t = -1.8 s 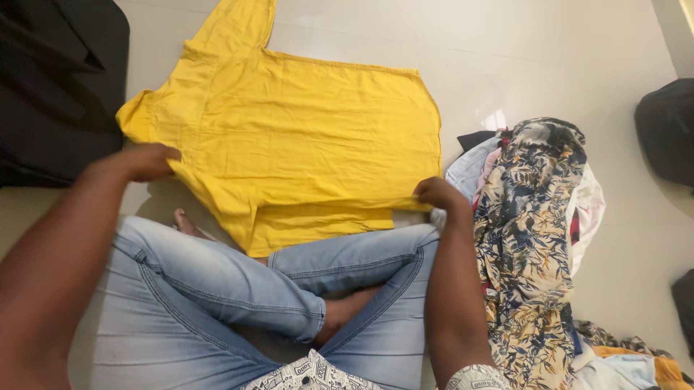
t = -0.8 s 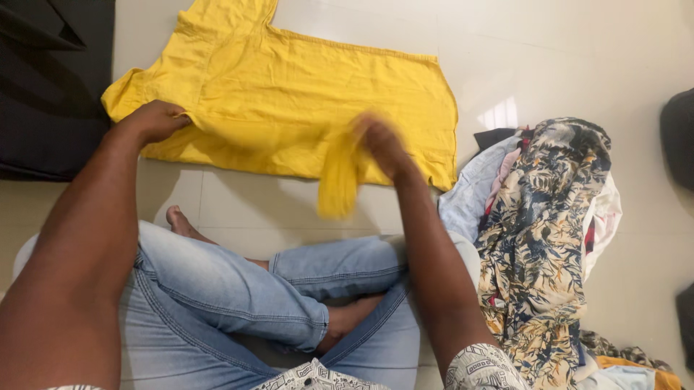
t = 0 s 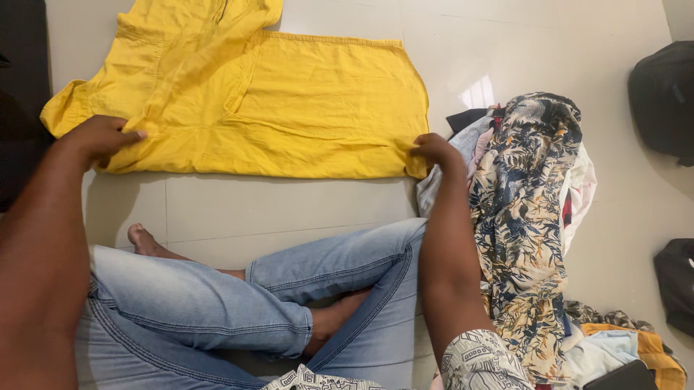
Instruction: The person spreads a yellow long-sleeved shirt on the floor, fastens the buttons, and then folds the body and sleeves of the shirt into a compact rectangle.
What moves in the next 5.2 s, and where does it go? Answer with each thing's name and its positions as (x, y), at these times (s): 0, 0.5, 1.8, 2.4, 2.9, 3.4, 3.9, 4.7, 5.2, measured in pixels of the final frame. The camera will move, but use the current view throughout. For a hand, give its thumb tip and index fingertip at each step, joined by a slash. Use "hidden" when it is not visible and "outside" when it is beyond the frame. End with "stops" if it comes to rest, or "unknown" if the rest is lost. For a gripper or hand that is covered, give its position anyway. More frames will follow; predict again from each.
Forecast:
yellow long-sleeved shirt: (252, 104) (251, 103) (262, 105) (256, 105) (249, 99) (251, 98) (246, 107) (244, 121) (248, 115)
left hand: (145, 136)/(127, 134) (129, 128)/(119, 128) (125, 119)/(119, 121) (142, 107)/(123, 98) (251, 125)/(229, 86) (221, 112)/(190, 78) (162, 119)/(129, 91) (189, 138)/(157, 108) (114, 143)/(79, 109)
right hand: (412, 150)/(415, 147) (421, 134)/(423, 137) (425, 168)/(439, 166) (422, 137)/(434, 131) (320, 143)/(330, 111) (391, 134)/(404, 108) (382, 148)/(398, 122) (351, 168)/(370, 144) (369, 159)/(382, 137)

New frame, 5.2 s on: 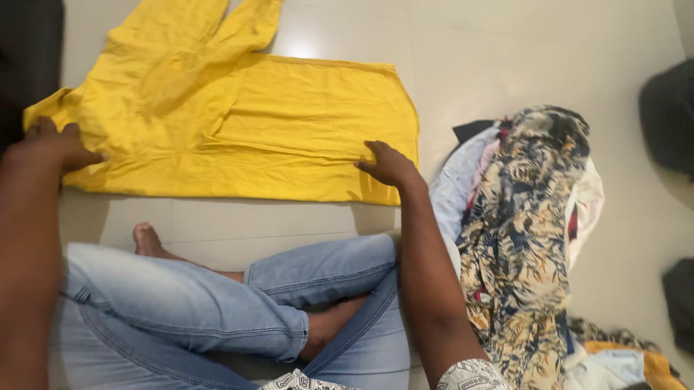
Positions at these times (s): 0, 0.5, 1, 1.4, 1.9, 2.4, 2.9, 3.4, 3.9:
yellow long-sleeved shirt: (236, 125) (236, 121) (233, 124) (250, 134) (248, 126) (243, 123) (247, 116) (249, 138) (241, 139)
pile of clothes with leaf-print shirt: (520, 222) (527, 214) (535, 238) stops
left hand: (106, 155)/(71, 123) (226, 159)/(207, 116) (241, 159)/(217, 118) (235, 161)/(208, 123) (233, 128)/(206, 107) (246, 35)/(228, 19) (273, 159)/(288, 126) (190, 180)/(187, 149) (176, 165)/(183, 138)
right hand: (357, 165)/(370, 143) (442, 177)/(458, 156) (431, 151)/(443, 135) (402, 173)/(411, 149) (295, 181)/(305, 165) (279, 170)/(295, 157) (338, 118)/(340, 114) (334, 135)/(344, 126) (370, 136)/(367, 110)

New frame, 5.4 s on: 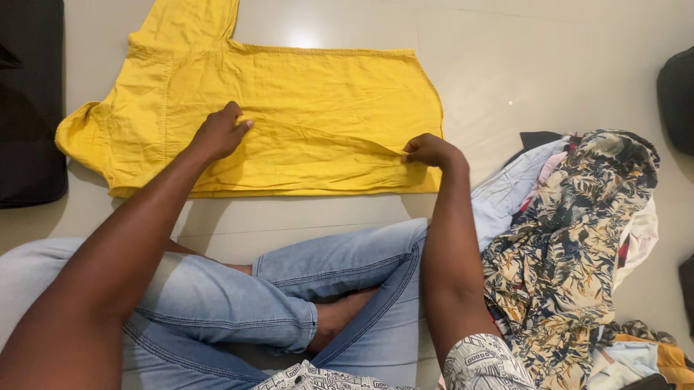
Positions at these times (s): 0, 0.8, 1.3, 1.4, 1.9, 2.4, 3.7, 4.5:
yellow long-sleeved shirt: (260, 119) (260, 123) (251, 124) (252, 122) (253, 121) (247, 126) (253, 138) (252, 134)
left hand: (251, 124)/(238, 118) (279, 146)/(258, 116) (194, 135)/(162, 117) (195, 132)/(162, 115) (198, 142)/(163, 126) (233, 137)/(203, 115) (282, 159)/(256, 132) (149, 59)/(111, 47)
right hand: (404, 159)/(405, 157) (372, 181)/(383, 157) (371, 179)/(377, 156) (374, 180)/(380, 156) (381, 185)/(390, 154) (370, 171)/(385, 150) (389, 123)/(396, 122) (392, 79)/(386, 63)

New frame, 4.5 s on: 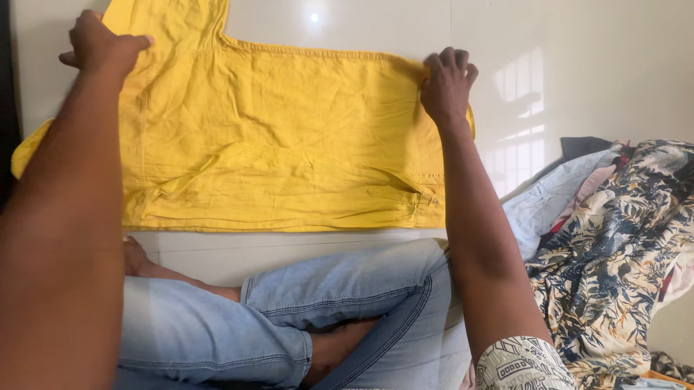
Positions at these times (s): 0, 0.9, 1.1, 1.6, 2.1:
yellow long-sleeved shirt: (266, 135) (290, 163) (294, 169) (278, 165) (283, 168)
left hand: (148, 37)/(101, 19) (160, 108)/(151, 110) (149, 103)/(150, 107) (112, 114)/(121, 103) (128, 140)/(135, 130)
right hand: (432, 82)/(428, 64) (452, 173)/(454, 165) (455, 172)/(455, 163) (458, 166)/(457, 159) (450, 180)/(454, 178)

